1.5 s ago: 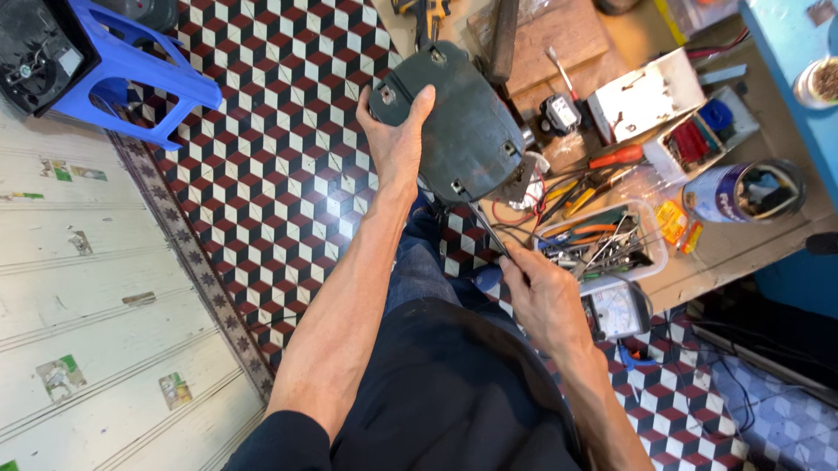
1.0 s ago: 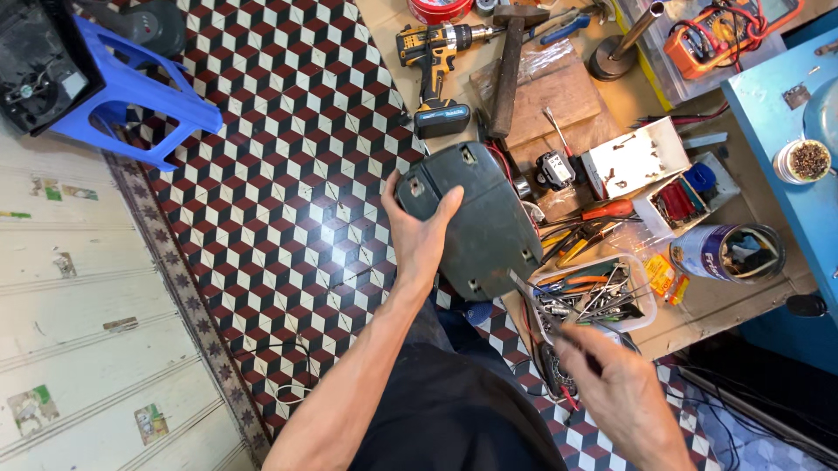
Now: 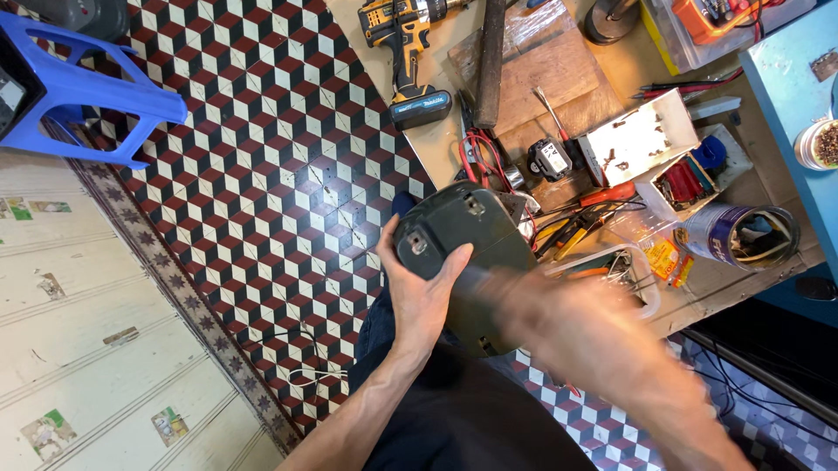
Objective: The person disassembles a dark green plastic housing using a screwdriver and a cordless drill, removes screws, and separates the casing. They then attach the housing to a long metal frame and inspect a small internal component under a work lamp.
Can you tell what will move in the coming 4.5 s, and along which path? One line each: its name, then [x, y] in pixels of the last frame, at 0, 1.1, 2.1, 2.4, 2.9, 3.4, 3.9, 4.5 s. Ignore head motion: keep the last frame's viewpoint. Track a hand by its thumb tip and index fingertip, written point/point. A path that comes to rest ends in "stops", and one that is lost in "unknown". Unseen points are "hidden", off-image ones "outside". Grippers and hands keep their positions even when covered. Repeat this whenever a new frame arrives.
dark green plastic fan column housing: [469, 255] [490, 265] [479, 242] stops
purple-handled screwdriver: [504, 290] [542, 407] [537, 393] [547, 403] [545, 404] [536, 389] [536, 383] [538, 391]
left hand: [464, 252]/[398, 219] [475, 248]/[400, 205] [463, 237]/[386, 190] [461, 238]/[385, 190] [463, 235]/[388, 188] [463, 234]/[393, 188] stops
right hand: [495, 328]/[471, 289] [546, 430]/[542, 397] [537, 413]/[536, 381] [544, 423]/[543, 392] [541, 420]/[540, 388] [528, 406]/[534, 377] [530, 398]/[533, 370] [540, 385]/[517, 372]

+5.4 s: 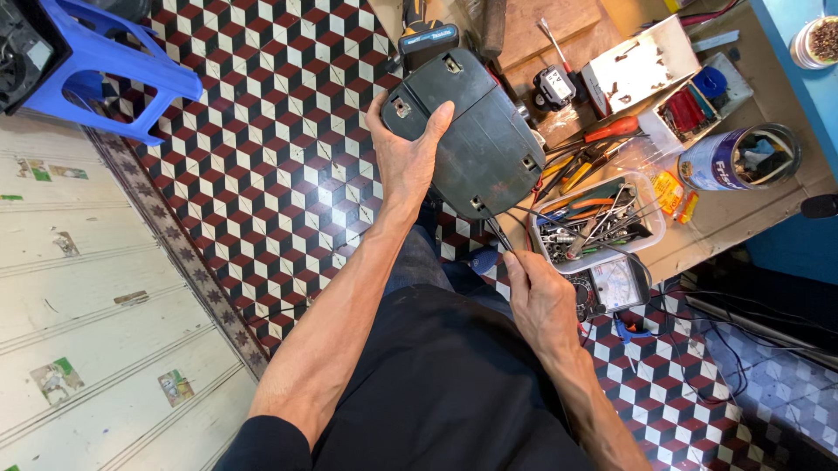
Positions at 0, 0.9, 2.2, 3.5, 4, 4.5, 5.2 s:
dark green plastic fan column housing: [465, 135] [468, 142] [467, 145] [465, 146] [470, 142] [464, 160] [484, 250]
purple-handled screwdriver: [515, 259] [518, 279] [510, 265] [518, 280] [556, 299] [612, 224] [598, 248]
left hand: [448, 109]/[388, 92] [449, 119]/[385, 100] [447, 121]/[389, 101] [446, 122]/[388, 104] [453, 115]/[392, 100] [439, 129]/[388, 118] [427, 170]/[443, 200]
right hand: [510, 256]/[510, 261] [505, 255]/[497, 264] [497, 247]/[490, 255] [497, 242]/[484, 258] [545, 254]/[533, 264] [544, 167]/[585, 148] [583, 294]/[584, 267]

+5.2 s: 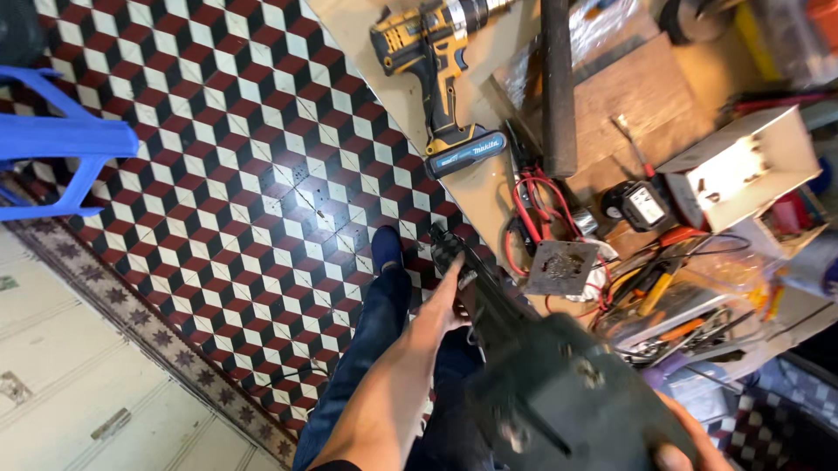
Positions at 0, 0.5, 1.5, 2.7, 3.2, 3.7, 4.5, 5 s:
dark green plastic fan column housing: [537, 360] [509, 380] [478, 342] [717, 286] [727, 219] [811, 297] outside outside
black knob screw: hidden hidden [402, 178] [749, 61] [745, 15] [714, 5] [715, 79] [772, 56]
sliding metal pole with dark bracket and collar: [445, 245] [420, 229] [292, 31] outside outside outside outside outside
left hand: [461, 256]/[475, 281] [455, 280]/[478, 296] [531, 460]/[484, 350] [720, 59]/[699, 42] [697, 14]/outside outside/[647, 31] [699, 46]/[677, 65] [718, 50]/[684, 80]
right hand: [660, 432]/[656, 394] outside/[642, 449] [449, 414]/[556, 355] [706, 339]/[736, 256] [715, 268]/[752, 202] [749, 243]/outside [768, 251]/outside [754, 75]/[813, 78]

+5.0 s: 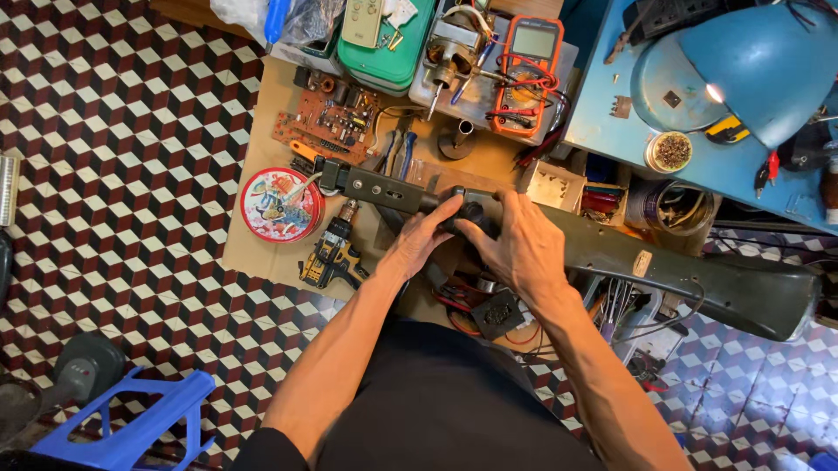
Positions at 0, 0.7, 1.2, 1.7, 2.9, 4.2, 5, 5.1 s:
dark green plastic fan column housing: [609, 255] [601, 265] [612, 261] [609, 251] [588, 292] [515, 277] [510, 289] [511, 290]
black knob screw: [473, 212] [468, 218] [471, 214] [466, 216] [407, 265] [362, 259] stops
sliding metal pole with dark bracket and collar: [382, 191] [376, 184] [369, 186] [354, 194] [312, 242] stops
left hand: [451, 207]/[458, 200] [449, 205]/[458, 198] [448, 204]/[453, 198] [448, 209]/[446, 195] [385, 249]/[395, 243] [362, 242]/[380, 226] [364, 248]/[388, 241] [362, 249]/[385, 239]
right hand: [472, 231]/[504, 207] [471, 226]/[474, 197] [463, 226]/[482, 206] [619, 268]/[633, 251] [555, 286]/[552, 273] [370, 266]/[369, 239] [363, 272]/[381, 246] [365, 274]/[372, 249]

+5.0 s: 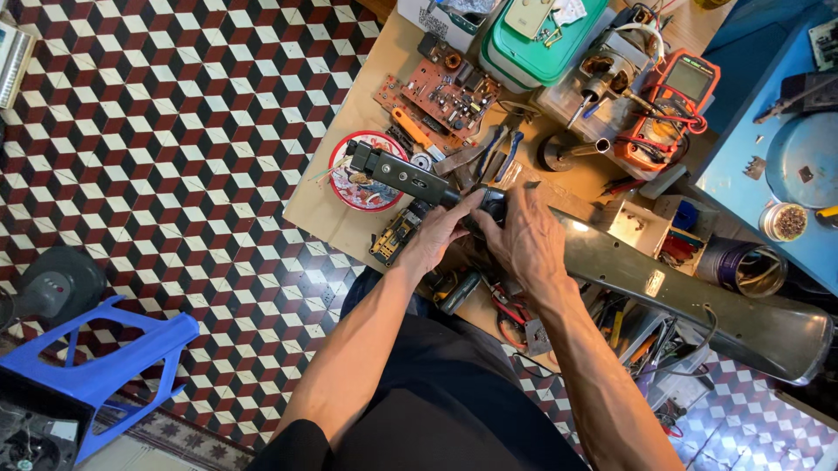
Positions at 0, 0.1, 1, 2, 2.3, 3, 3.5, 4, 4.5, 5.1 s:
dark green plastic fan column housing: [639, 276] [642, 277] [646, 266] [662, 258] [665, 256] [672, 248] [664, 246] [660, 251] stops
black knob screw: [496, 205] [496, 208] [534, 215] [551, 212] [549, 209] [566, 189] [588, 190] stops
sliding metal pole with dark bracket and collar: [409, 178] [410, 177] [410, 177] [411, 158] [416, 154] [414, 161] [408, 170] stops
left hand: [476, 199]/[482, 201] [475, 199]/[481, 198] [460, 227]/[455, 228] [485, 219]/[500, 166] [486, 211]/[511, 163] [495, 211]/[510, 167] [490, 223]/[505, 174] [488, 226]/[502, 174] [478, 224]/[495, 172] [476, 222]/[477, 177]
right hand: [485, 221]/[512, 200] [488, 224]/[503, 200] [534, 219]/[537, 203] [547, 220]/[563, 212] [547, 221]/[562, 211] [569, 188]/[574, 183] [523, 243]/[559, 170] [523, 241]/[547, 183] stops

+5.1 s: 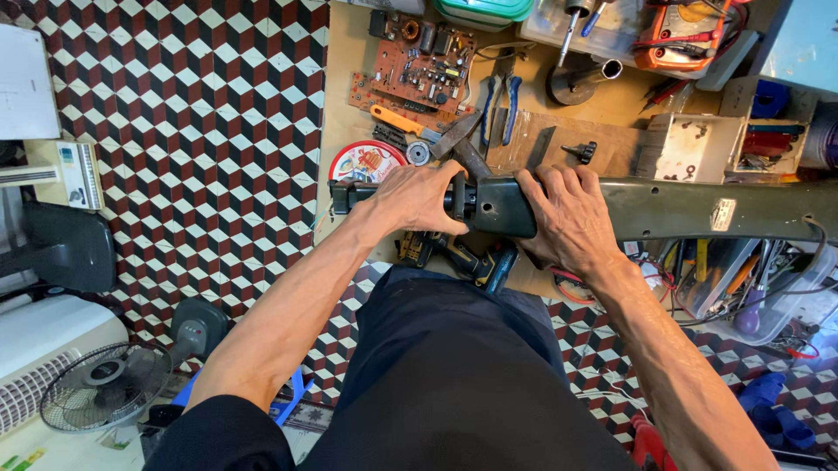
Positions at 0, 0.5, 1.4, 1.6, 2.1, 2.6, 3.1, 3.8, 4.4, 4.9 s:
sliding metal pole with dark bracket and collar: [382, 198] [379, 201] [381, 203] [378, 205] [367, 201] [367, 201] [371, 200] [363, 206] [356, 207] [357, 203]
left hand: [458, 232]/[453, 177] [459, 232]/[456, 175] [434, 219]/[453, 167] [437, 220]/[455, 162] [410, 219]/[437, 158] [436, 234]/[436, 176] [438, 233]/[441, 169] [435, 239]/[435, 171] [434, 234]/[429, 172] [426, 230]/[430, 173]
right hand: [517, 236]/[520, 173] [518, 236]/[518, 173] [515, 239]/[516, 174] [516, 239]/[516, 175] [516, 237]/[519, 173] [517, 237]/[520, 173] [522, 239]/[522, 174] [511, 248]/[528, 176] [442, 230]/[449, 198] [444, 217]/[440, 200]

